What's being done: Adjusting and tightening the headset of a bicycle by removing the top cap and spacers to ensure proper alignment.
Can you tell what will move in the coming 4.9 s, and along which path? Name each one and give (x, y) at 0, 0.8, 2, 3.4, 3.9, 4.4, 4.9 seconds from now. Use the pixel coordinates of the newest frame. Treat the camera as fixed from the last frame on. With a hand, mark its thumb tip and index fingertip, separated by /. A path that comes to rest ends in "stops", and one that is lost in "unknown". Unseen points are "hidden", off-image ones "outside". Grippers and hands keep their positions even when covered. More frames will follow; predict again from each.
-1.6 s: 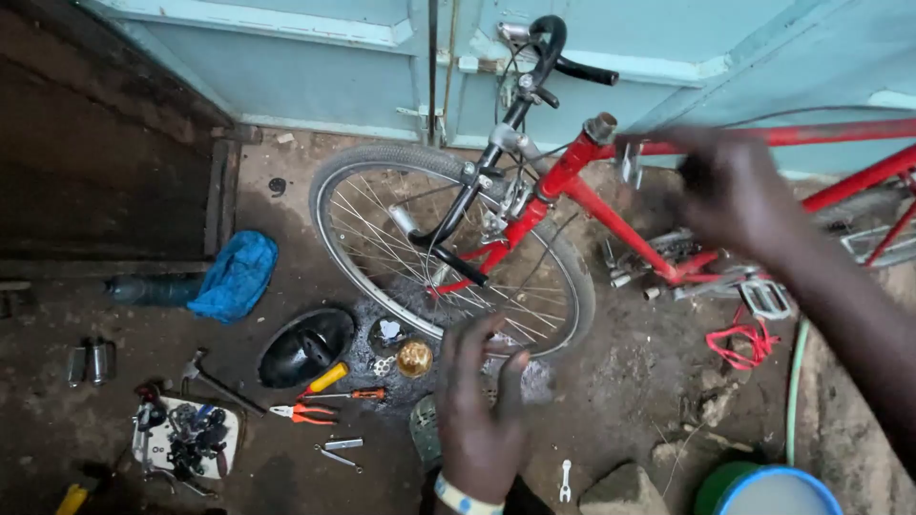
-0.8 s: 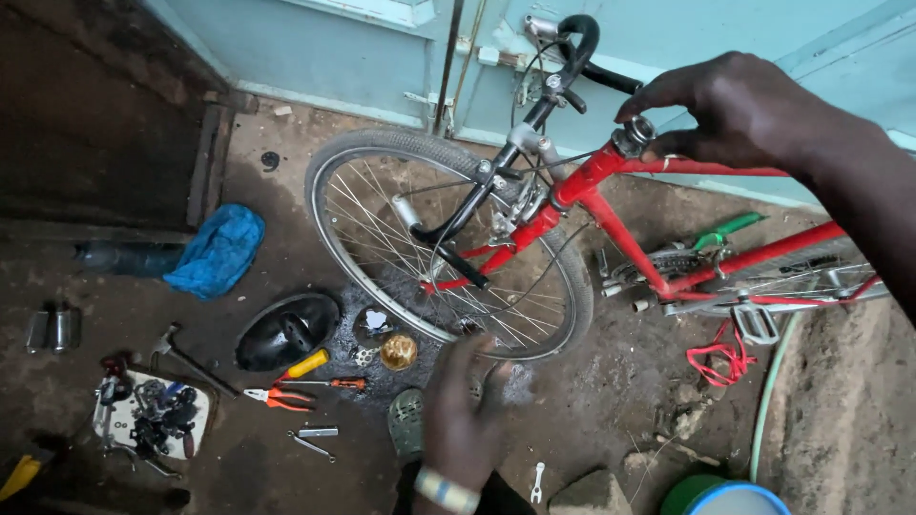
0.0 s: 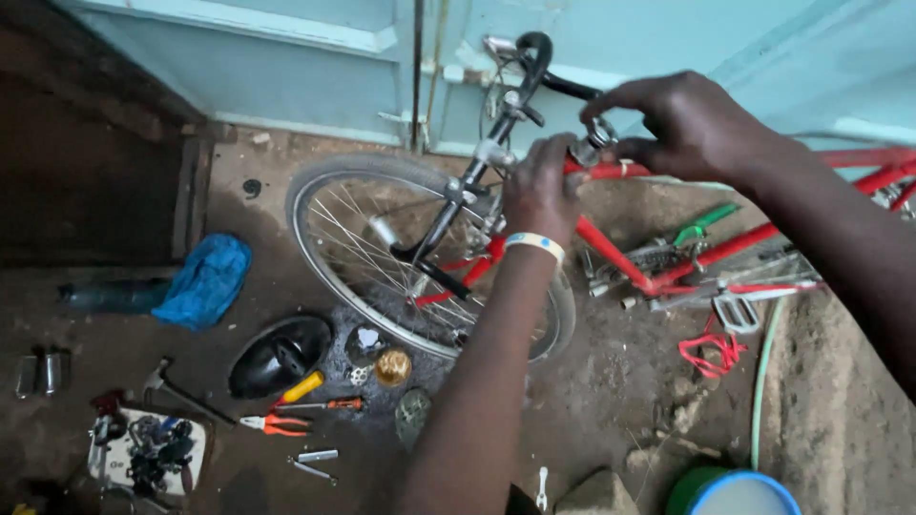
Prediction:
red bicycle: (590, 233) (598, 213) (603, 197) (597, 212) stops
left hand: (564, 185)/(573, 143) (577, 175)/(568, 145) (585, 162)/(577, 140) (570, 175)/(566, 145) stops
right hand: (605, 162)/(584, 123) (664, 129)/(590, 140) (625, 131)/(584, 137) (622, 150)/(588, 129) (625, 147)/(579, 127) (634, 110)/(572, 140) (625, 141)/(571, 131)

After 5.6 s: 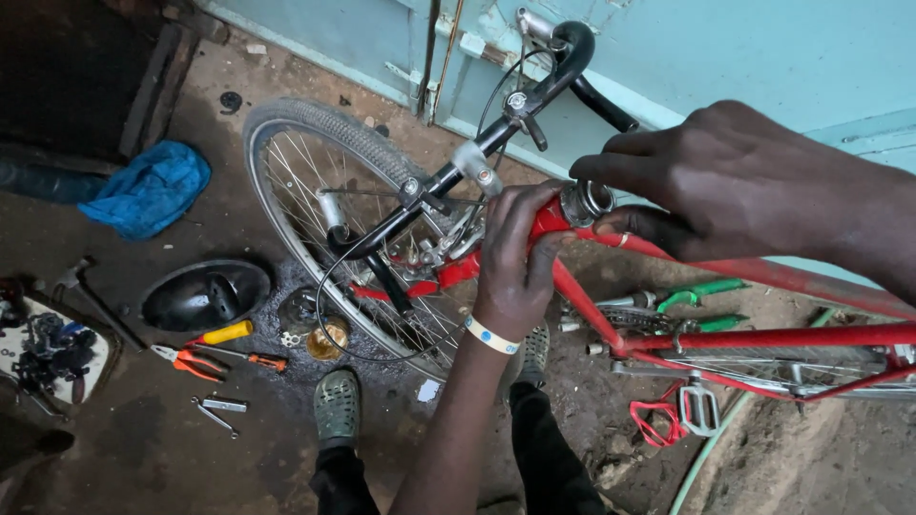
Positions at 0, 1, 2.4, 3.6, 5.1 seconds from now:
right hand: (639, 218)/(581, 170) (626, 217)/(579, 167) (614, 222)/(585, 165) (595, 221)/(589, 181) (601, 236)/(592, 177)

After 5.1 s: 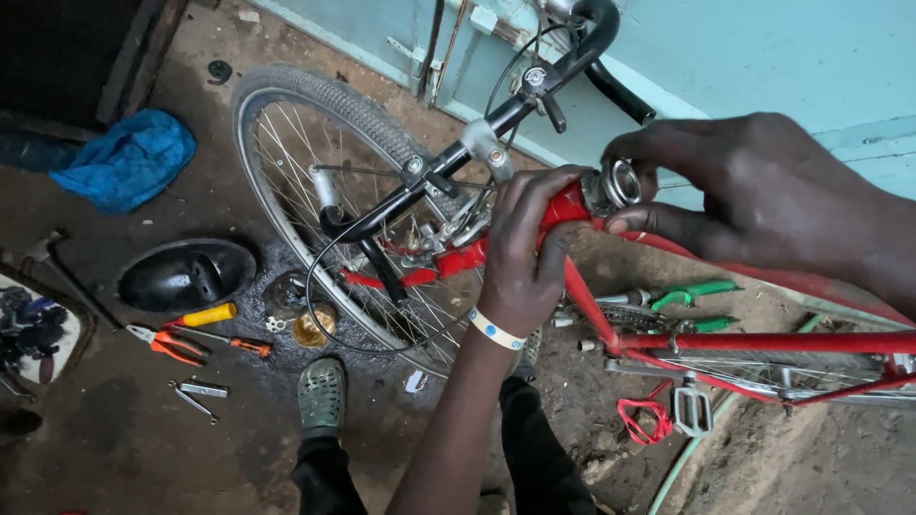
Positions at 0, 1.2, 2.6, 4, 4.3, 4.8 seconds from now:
red bicycle: (580, 289) (578, 289) (560, 304) stops
right hand: (623, 229)/(616, 165) (624, 222)/(601, 169) (621, 230)/(607, 156) (615, 228)/(618, 156) (620, 219)/(603, 160) (629, 222)/(591, 160)

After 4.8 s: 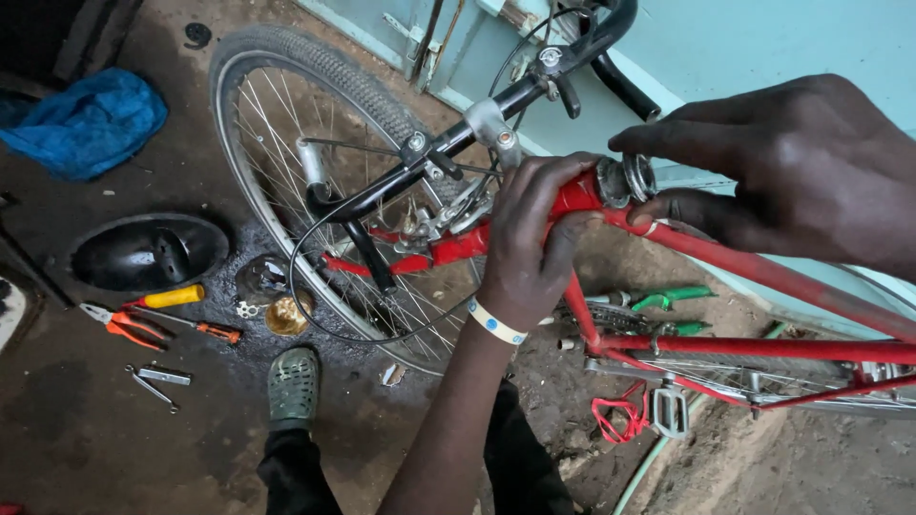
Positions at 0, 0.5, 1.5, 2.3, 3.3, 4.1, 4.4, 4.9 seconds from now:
silver headset locknut: (638, 177) (640, 179) (651, 175) (668, 161) (680, 156) (675, 156) (687, 156) (680, 159)
red bicycle: (575, 296) (578, 295) (597, 283) (699, 246) (727, 224) (721, 214) (738, 194) (713, 194)
left hand: (587, 204)/(589, 161) (580, 202)/(590, 161) (594, 201)/(601, 158) (646, 201)/(692, 133) (698, 165)/(675, 127) (709, 130)/(687, 137) (709, 122)/(685, 137) (679, 135)/(665, 146)
right hand: (657, 212)/(619, 145) (658, 215)/(618, 149) (656, 207)/(633, 144) (642, 197)/(658, 154) (656, 209)/(656, 130) (641, 196)/(643, 127) (637, 199)/(666, 149) (638, 212)/(682, 142)

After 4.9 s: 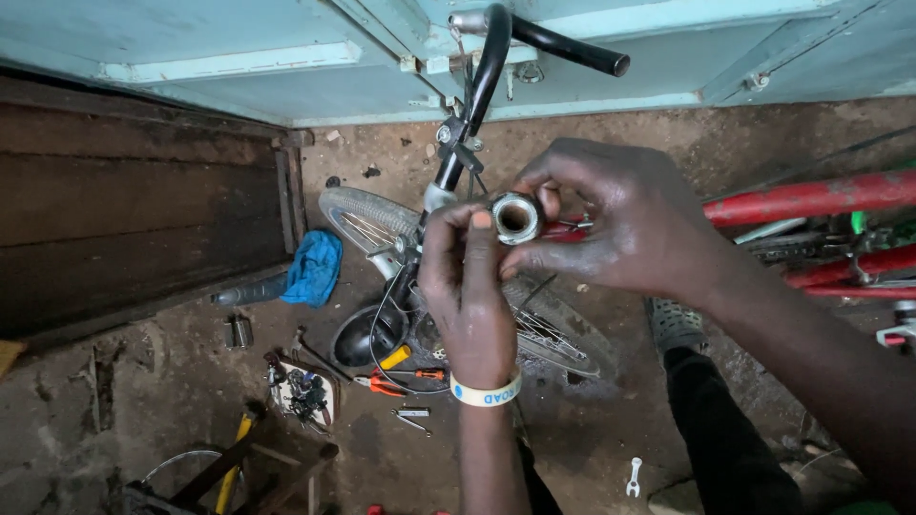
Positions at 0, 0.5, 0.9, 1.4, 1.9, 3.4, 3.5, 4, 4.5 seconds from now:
red bicycle: (558, 233) (561, 234) (561, 238) (559, 238) (565, 237) (559, 242) (561, 240) (556, 260) (557, 263)
left hand: (479, 219)/(489, 221) (479, 215)/(491, 208) (473, 208)/(494, 222) (466, 215)/(493, 215) (474, 219)/(488, 224) (478, 205)/(494, 220) (469, 206)/(494, 234) (474, 213)/(490, 217) (523, 238)/(499, 191)
right hand: (509, 273)/(518, 197) (502, 267)/(549, 216) (511, 261)/(544, 207) (501, 262)/(522, 202) (518, 258)/(499, 181) (517, 273)/(560, 224) (520, 269)/(566, 218) (556, 188)/(566, 234) (536, 197)/(499, 178)

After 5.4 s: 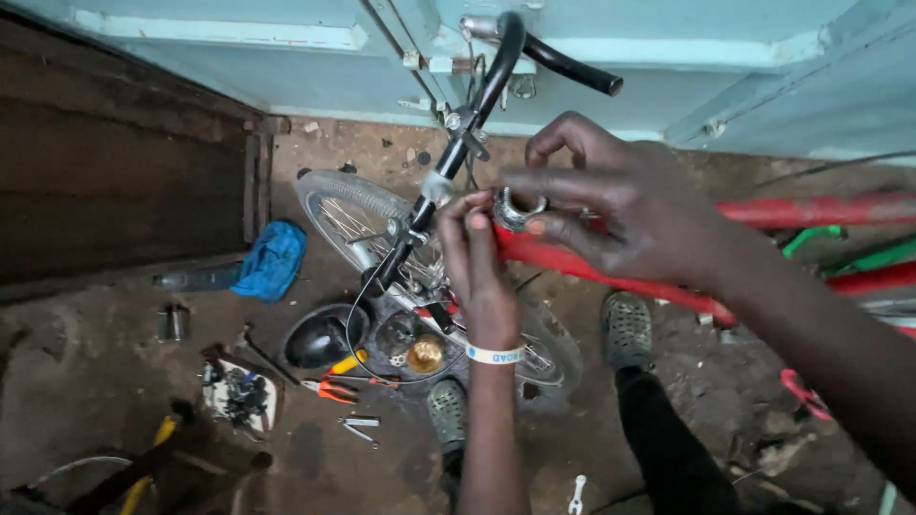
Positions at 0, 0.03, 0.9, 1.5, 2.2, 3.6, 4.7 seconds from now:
red bicycle: (555, 257) (554, 261) (532, 305) (529, 299) (527, 296) (523, 302) (518, 303)
left hand: (477, 216)/(484, 198) (480, 219)/(485, 199) (491, 243)/(484, 192) (483, 243)/(477, 196) (473, 239)/(487, 198) stops
right hand: (536, 229)/(498, 175) (530, 230)/(505, 178) (499, 257)/(527, 195) (496, 164)/(574, 193) (480, 233)/(538, 196) (513, 242)/(552, 194) (489, 186)/(592, 219)

